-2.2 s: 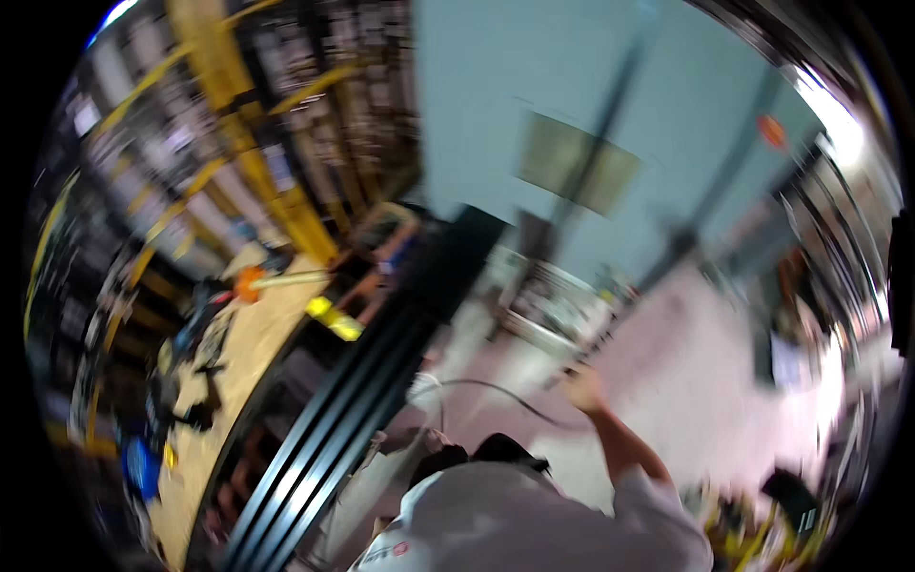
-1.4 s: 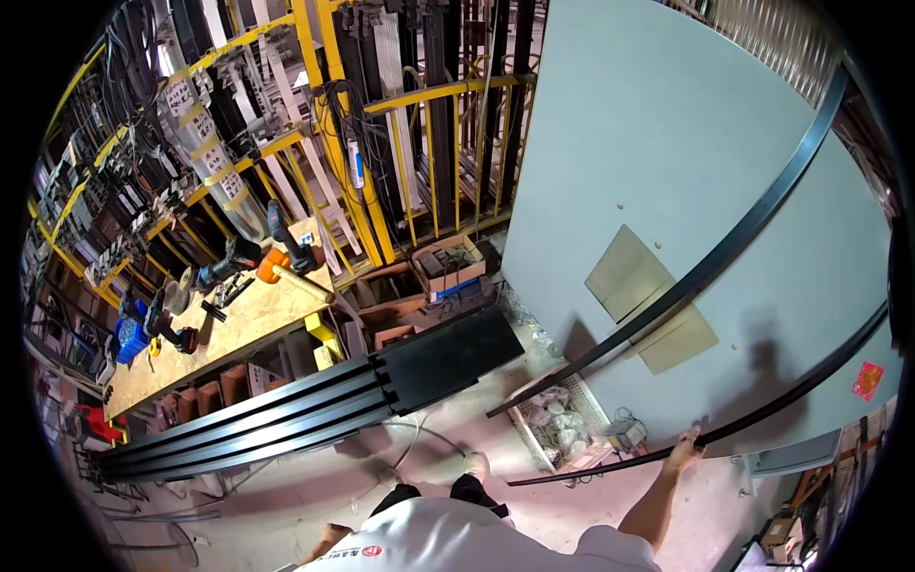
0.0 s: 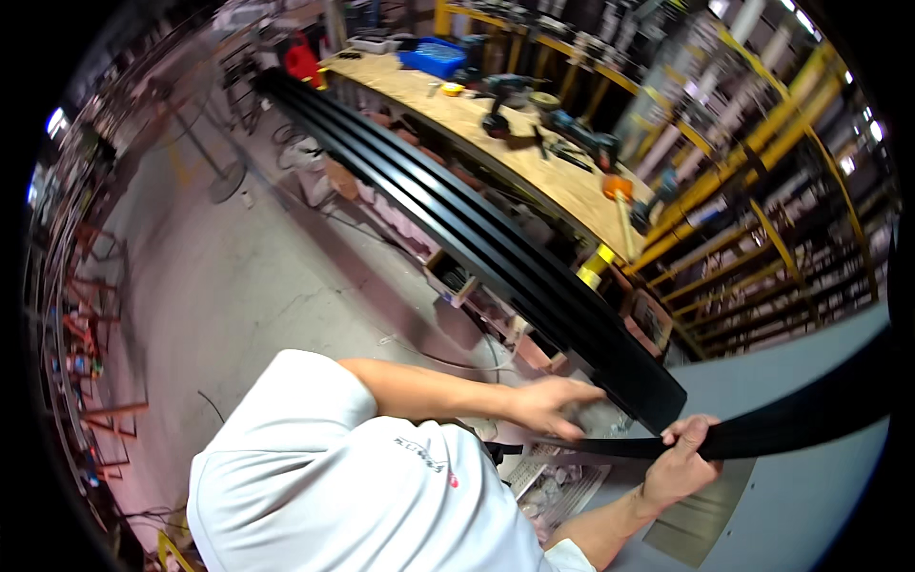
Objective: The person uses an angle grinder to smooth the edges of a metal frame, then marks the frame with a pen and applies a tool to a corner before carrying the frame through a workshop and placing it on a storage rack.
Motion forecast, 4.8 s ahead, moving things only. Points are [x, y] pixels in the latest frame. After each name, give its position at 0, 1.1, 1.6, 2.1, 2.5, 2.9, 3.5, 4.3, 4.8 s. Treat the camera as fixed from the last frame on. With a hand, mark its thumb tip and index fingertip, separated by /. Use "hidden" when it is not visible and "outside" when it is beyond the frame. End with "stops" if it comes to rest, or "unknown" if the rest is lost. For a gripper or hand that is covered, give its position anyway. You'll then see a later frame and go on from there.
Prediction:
bundle of long black metal frame profiles: [479, 236] [479, 236] [479, 236] [479, 236] [479, 236] [479, 236] [367, 178] [365, 179] [341, 176]
long thin black metal strip: [729, 439] [355, 150] [356, 118] [348, 117] [350, 123] hidden hidden hidden hidden
left hand: [569, 432]/[592, 395] [354, 140]/[352, 145] [352, 126]/[353, 129] [359, 131]/[359, 134] [361, 139]/[361, 143] [321, 155]/[321, 156] [307, 143]/[318, 146] [311, 135]/[317, 138] [279, 143]/[286, 146]
right hand: [701, 413]/[690, 418] [455, 271]/[469, 272] [446, 212]/[459, 211] [447, 207]/[451, 201] [452, 206]/[456, 200] [451, 210]/[452, 206] [428, 166]/[449, 168] [423, 175]/[437, 199] [394, 172]/[404, 185]

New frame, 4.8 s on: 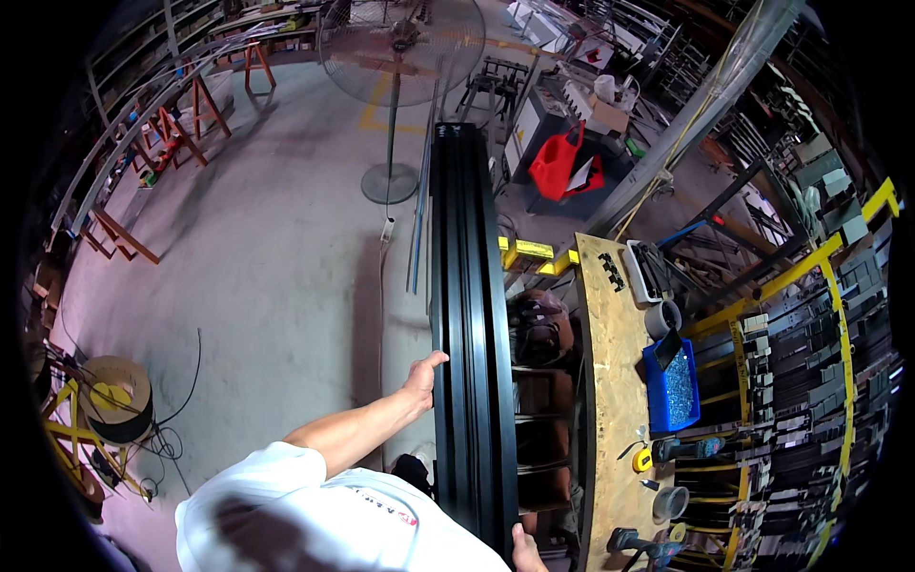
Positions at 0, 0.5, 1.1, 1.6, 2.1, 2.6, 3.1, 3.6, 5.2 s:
bundle of long black metal frame profiles: [476, 408] [361, 363] [300, 245] [283, 166] [276, 114] [301, 76] [337, 51] [381, 37] [507, 32]
left hand: [446, 357]/[451, 363] [302, 305]/[309, 318] [249, 194]/[258, 211] [245, 130]/[249, 146] [260, 85]/[264, 95] [297, 53]/[303, 56] [338, 31]/[342, 35] [384, 20]/[386, 24] [513, 23]/[515, 27]
right hand: [511, 528]/[507, 530] [410, 477]/[417, 488] [340, 303]/[350, 324] [302, 184]/[311, 208] [274, 121]/[275, 141] [293, 72]/[293, 89] [327, 45]/[326, 59] [371, 34]/[367, 44] [503, 24]/[498, 29]

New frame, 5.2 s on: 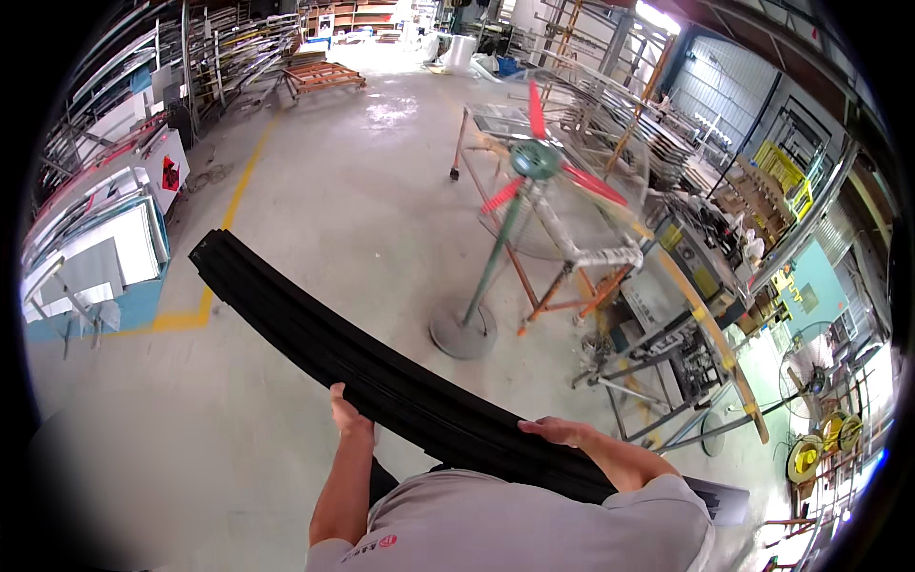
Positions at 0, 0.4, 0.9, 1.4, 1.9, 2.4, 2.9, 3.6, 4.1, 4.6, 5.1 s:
bundle of long black metal frame profiles: [422, 410] [348, 269] [346, 156] [360, 96] [395, 83] [429, 74] [464, 72] [514, 54] [534, 58] [561, 67] [574, 69]
left hand: [342, 383]/[349, 376] [300, 241]/[310, 242] [324, 139]/[332, 145] [350, 88]/[356, 92] [392, 74]/[396, 78] [426, 67]/[428, 71] [465, 65]/[466, 68] [515, 50]/[518, 52] [532, 51]/[536, 54] [542, 55]/[544, 54] [549, 55]/[550, 56]
right hand: [518, 423]/[524, 440] [415, 311]/[437, 329] [376, 184]/[389, 200] [364, 112]/[375, 126] [393, 96]/[399, 108] [419, 85]/[423, 94] [449, 80]/[451, 88] [507, 55]/[511, 63] [537, 59]/[540, 65] [565, 59]/[573, 66] [577, 60]/[585, 67]

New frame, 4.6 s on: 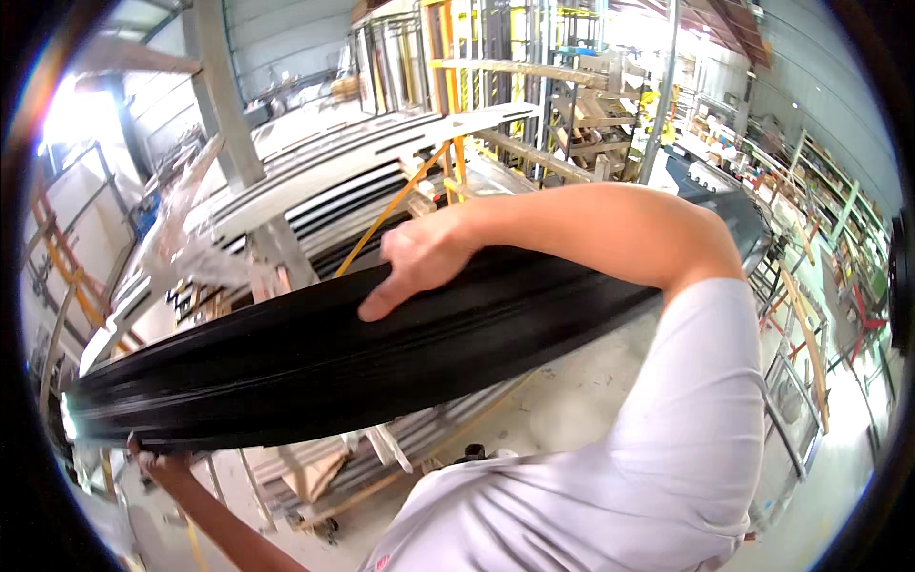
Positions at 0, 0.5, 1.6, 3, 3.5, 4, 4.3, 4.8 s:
bundle of long black metal frame profiles: [322, 360] [300, 278] [262, 267] [213, 267] [315, 229] [357, 224] [352, 213] [270, 248]
left hand: [149, 431]/[141, 415] [141, 381]/[143, 378] [151, 337]/[155, 330] [143, 362]/[148, 356] [139, 351]/[148, 341] [133, 370]/[140, 360] [133, 359]/[142, 351] [144, 332]/[153, 322]
right hand: [374, 319]/[411, 275] [305, 225]/[339, 204] [314, 217]/[338, 208] [395, 189]/[394, 194] [474, 187]/[460, 208] [448, 159]/[444, 167] [438, 158]/[435, 167] [447, 151]/[443, 161]

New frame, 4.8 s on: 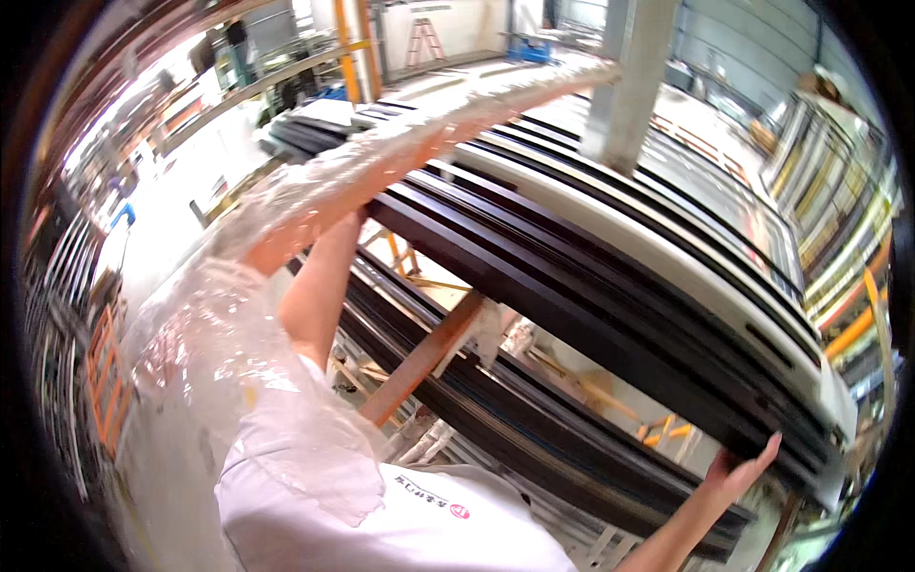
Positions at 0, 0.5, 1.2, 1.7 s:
bundle of long black metal frame profiles: [543, 279] [509, 250] [579, 298] [594, 305]
left hand: [356, 166]/[380, 163] [344, 175]/[370, 171] [335, 166]/[361, 162] [329, 163]/[348, 172]
right hand: [782, 433]/[771, 418] [751, 434]/[777, 430] [765, 447]/[756, 434] [723, 466]/[718, 459]

